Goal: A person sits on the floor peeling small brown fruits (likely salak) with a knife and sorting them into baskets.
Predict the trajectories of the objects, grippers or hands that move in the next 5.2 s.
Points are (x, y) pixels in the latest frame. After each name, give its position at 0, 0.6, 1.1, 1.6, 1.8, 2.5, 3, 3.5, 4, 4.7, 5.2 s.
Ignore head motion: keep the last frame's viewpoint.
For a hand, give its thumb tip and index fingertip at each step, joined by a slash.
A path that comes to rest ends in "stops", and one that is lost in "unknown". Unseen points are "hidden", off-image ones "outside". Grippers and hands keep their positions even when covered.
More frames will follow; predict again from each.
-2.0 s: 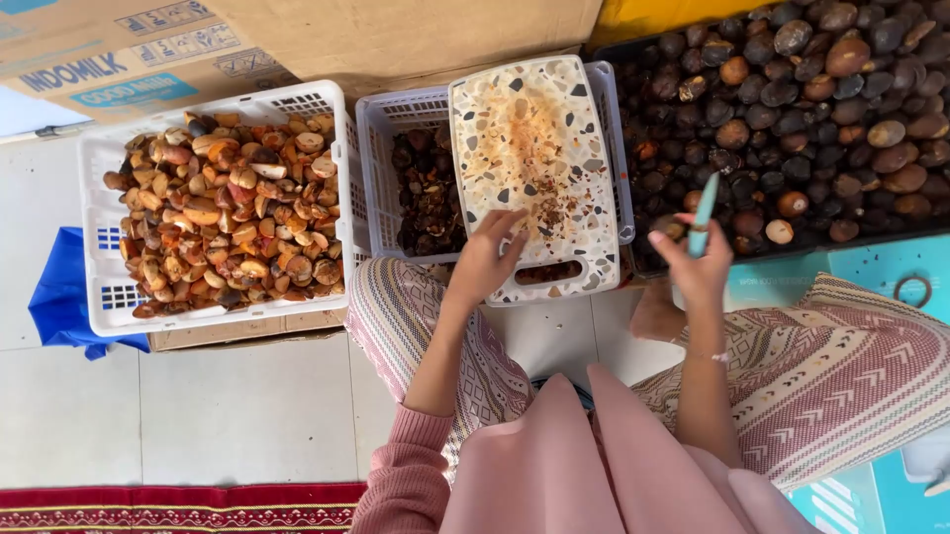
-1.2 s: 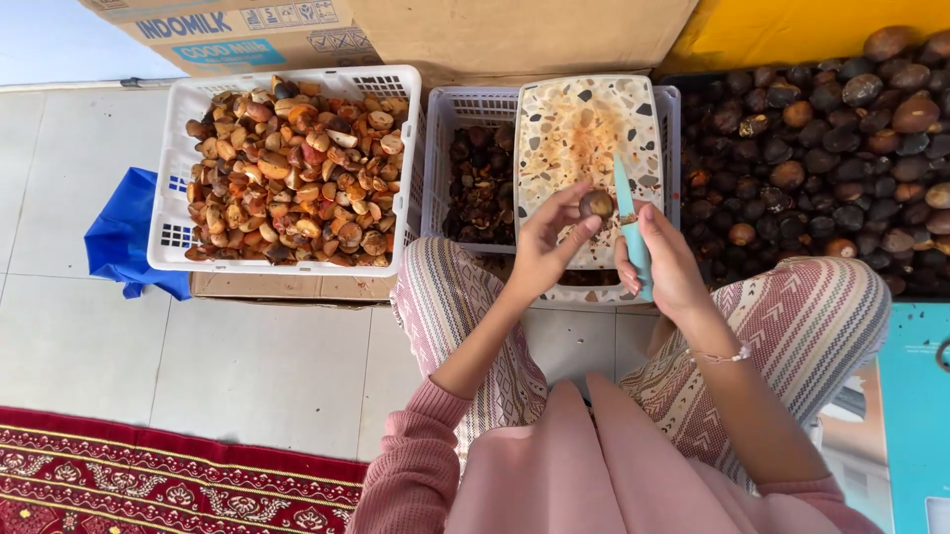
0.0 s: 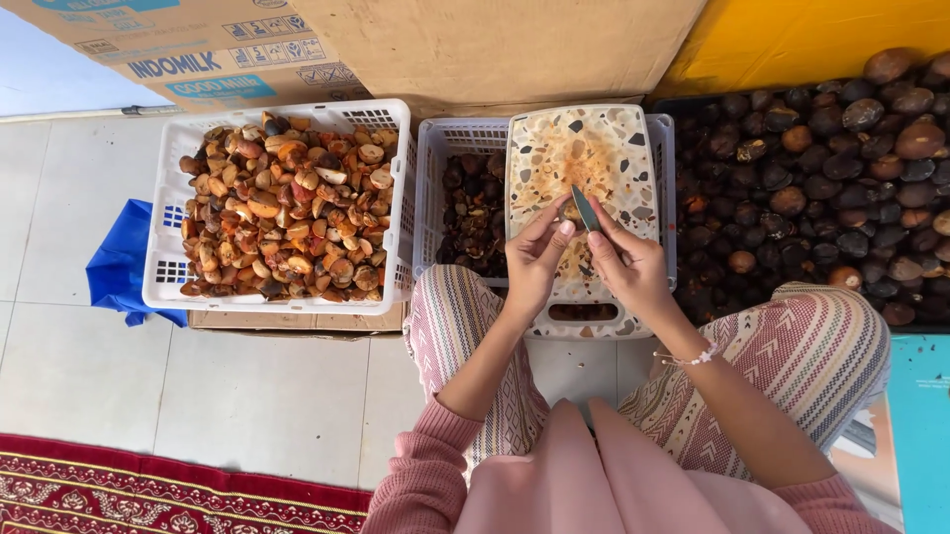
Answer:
small teal knife: (594, 230) (594, 240) (604, 242) (638, 252) (640, 257) (667, 281) (670, 279) (608, 265) (622, 263) (622, 271) (620, 263)
small round brown fruit: (576, 211) (582, 217) (570, 207) (600, 235) (602, 241) (629, 275) (628, 268) (598, 232) (591, 239) (592, 243) (595, 247)
left hand: (571, 224)/(567, 194) (569, 228)/(573, 200) (553, 211)/(564, 185) (588, 243)/(592, 214) (596, 249)/(597, 219) (629, 283)/(621, 244) (619, 271)/(617, 235) (594, 249)/(584, 209) (590, 252)/(582, 216) (582, 252)/(583, 219) (589, 254)/(588, 222)
right hand: (594, 236)/(588, 200) (595, 243)/(585, 195) (607, 236)/(605, 181) (607, 253)/(607, 214) (612, 257)/(608, 220) (626, 296)/(630, 249) (639, 296)/(634, 239) (607, 274)/(609, 212) (620, 264)/(604, 221) (622, 282)/(620, 215) (620, 270)/(610, 221)

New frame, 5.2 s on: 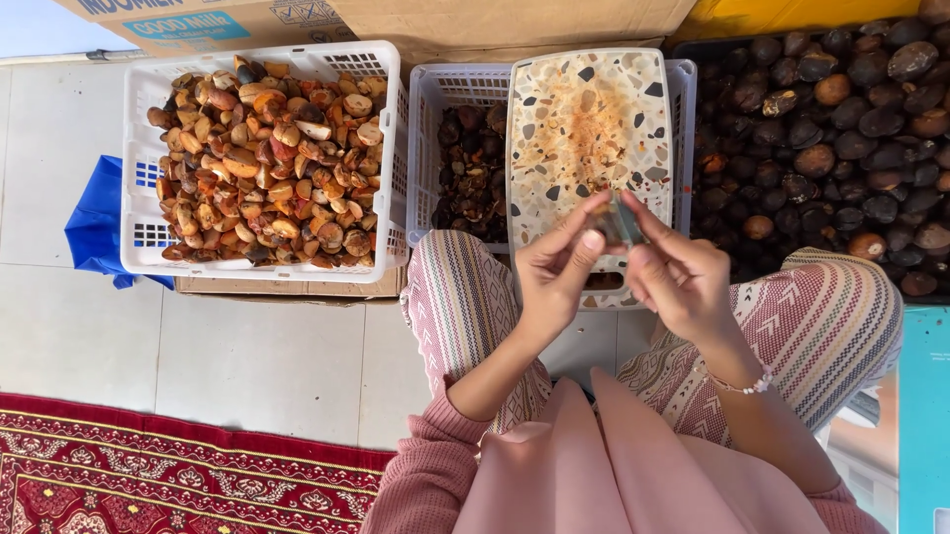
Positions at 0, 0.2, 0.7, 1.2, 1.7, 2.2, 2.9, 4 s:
small teal knife: (635, 245) (641, 248) (644, 250) (656, 253) (649, 252) (617, 246) (622, 239) (601, 221)
small round brown fruit: (607, 225) (608, 224) (615, 225) (624, 227) (620, 227) (602, 205) (593, 202) (592, 187)
left hand: (600, 233)/(600, 197) (604, 235)/(601, 197) (612, 237)/(607, 197) (623, 243)/(614, 199) (622, 243)/(613, 199) (600, 225)/(592, 178) (587, 227)/(583, 188) (583, 207)/(580, 168)
right hand: (635, 253)/(625, 196) (640, 252)/(626, 196) (642, 259)/(623, 195) (622, 255)/(627, 195) (617, 256)/(623, 193) (612, 251)/(615, 186) (625, 253)/(623, 195) (599, 226)/(601, 162)

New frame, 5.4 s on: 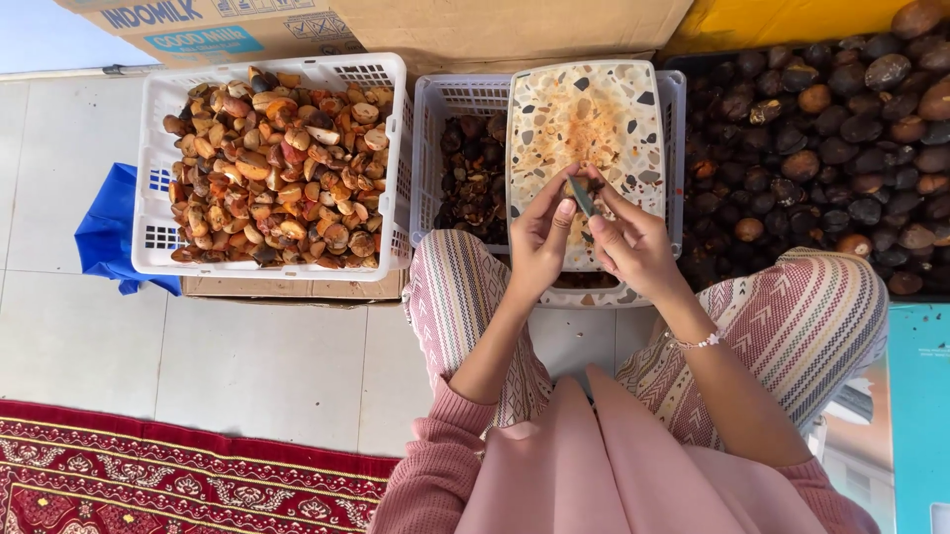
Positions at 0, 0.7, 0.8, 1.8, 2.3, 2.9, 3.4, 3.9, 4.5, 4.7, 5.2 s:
small teal knife: (592, 215) (590, 215) (589, 215) (586, 215) (592, 212) (603, 211) (600, 197) (589, 210) (590, 209) (592, 207) (607, 215)
left hand: (566, 201)/(571, 167) (567, 199)/(572, 164) (567, 200)/(572, 166) (573, 199)/(573, 166) (572, 198)/(576, 166) (576, 203)/(574, 166) (580, 202)/(576, 166) (567, 198)/(572, 165) (565, 197)/(569, 165) (565, 199)/(573, 166) (586, 202)/(577, 165)
right hand: (591, 217)/(583, 169) (591, 215)/(583, 167) (590, 216)/(583, 167) (584, 219)/(587, 169) (589, 217)/(590, 166) (601, 210)/(591, 168) (602, 204)/(593, 170) (588, 214)/(586, 164) (588, 215)/(585, 166) (589, 213)/(584, 166) (605, 201)/(591, 169)

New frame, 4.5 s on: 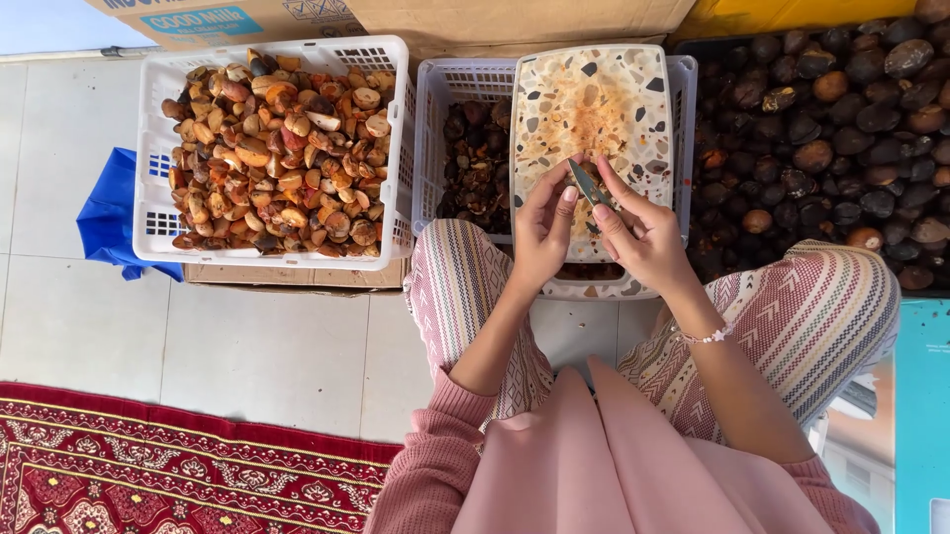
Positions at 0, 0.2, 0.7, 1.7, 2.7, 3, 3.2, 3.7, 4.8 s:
small teal knife: (598, 203) (600, 201) (615, 209) (600, 208) (592, 217) (591, 215) (592, 205) (605, 205) (634, 209)
left hand: (572, 190)/(578, 158) (573, 192)/(581, 159) (594, 196)/(585, 158) (586, 198)/(580, 163) (568, 190)/(571, 155) (579, 198)/(579, 164) (579, 197)/(579, 166) (574, 196)/(574, 163) (566, 192)/(574, 160)
right hand: (596, 210)/(594, 159) (597, 207)/(593, 159) (613, 195)/(600, 162) (601, 220)/(594, 186) (587, 225)/(595, 162) (585, 220)/(593, 160) (587, 214)/(588, 161) (604, 209)/(601, 154) (627, 182)/(617, 148)

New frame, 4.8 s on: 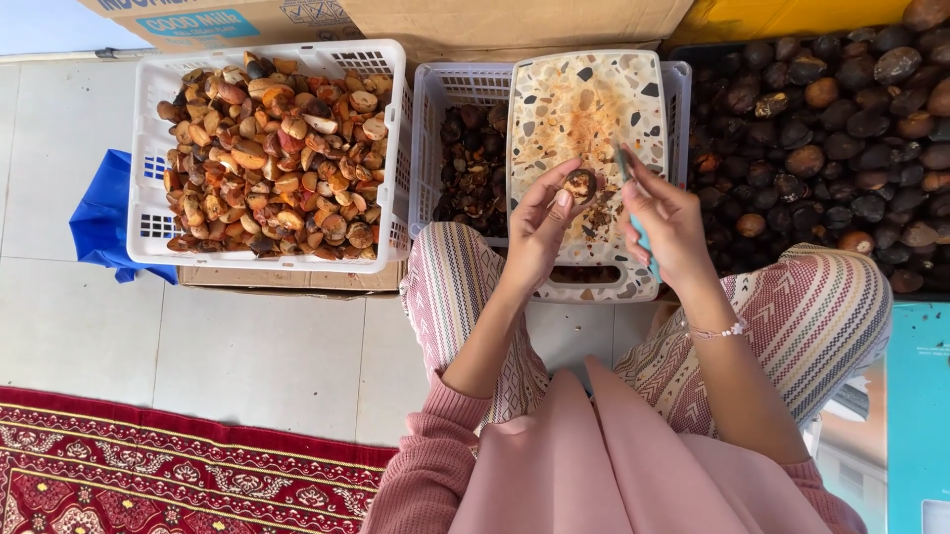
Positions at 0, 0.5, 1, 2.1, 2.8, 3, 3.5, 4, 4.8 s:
small teal knife: (634, 211) (592, 211) (593, 206) (596, 196) (586, 206) (591, 195) (609, 206) (588, 209) (600, 209)
left hand: (565, 193)/(574, 161) (579, 200)/(574, 165) (580, 199)/(576, 163) (569, 197)/(574, 165) (567, 193)/(572, 161) (564, 197)/(571, 163) (576, 197)/(568, 161) (580, 198)/(580, 167) (584, 204)/(583, 169)
right hand: (627, 184)/(617, 149) (590, 222)/(595, 161) (590, 214)/(595, 162) (594, 207)/(589, 167) (582, 215)/(591, 160) (591, 204)/(589, 166) (607, 206)/(602, 154) (588, 218)/(591, 165) (601, 215)/(592, 169)

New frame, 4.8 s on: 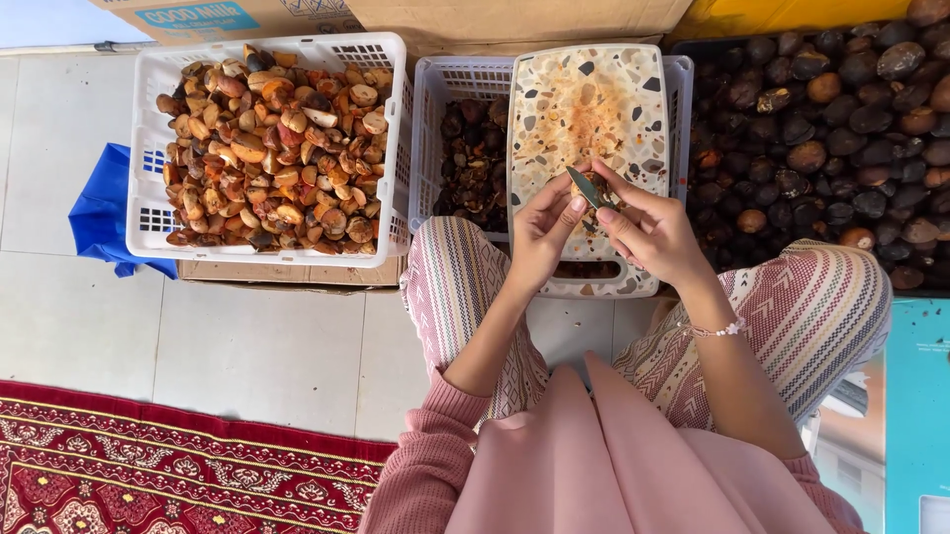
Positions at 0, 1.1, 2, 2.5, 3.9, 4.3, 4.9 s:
small teal knife: (600, 205) (594, 223) (601, 220) (604, 203) (619, 208) stops
right hand: (601, 211)/(591, 165) (596, 229)/(589, 167) (604, 227)/(591, 171) (608, 207)/(595, 175) (613, 196)/(600, 165) (611, 198)/(599, 171) (590, 225)/(600, 174)

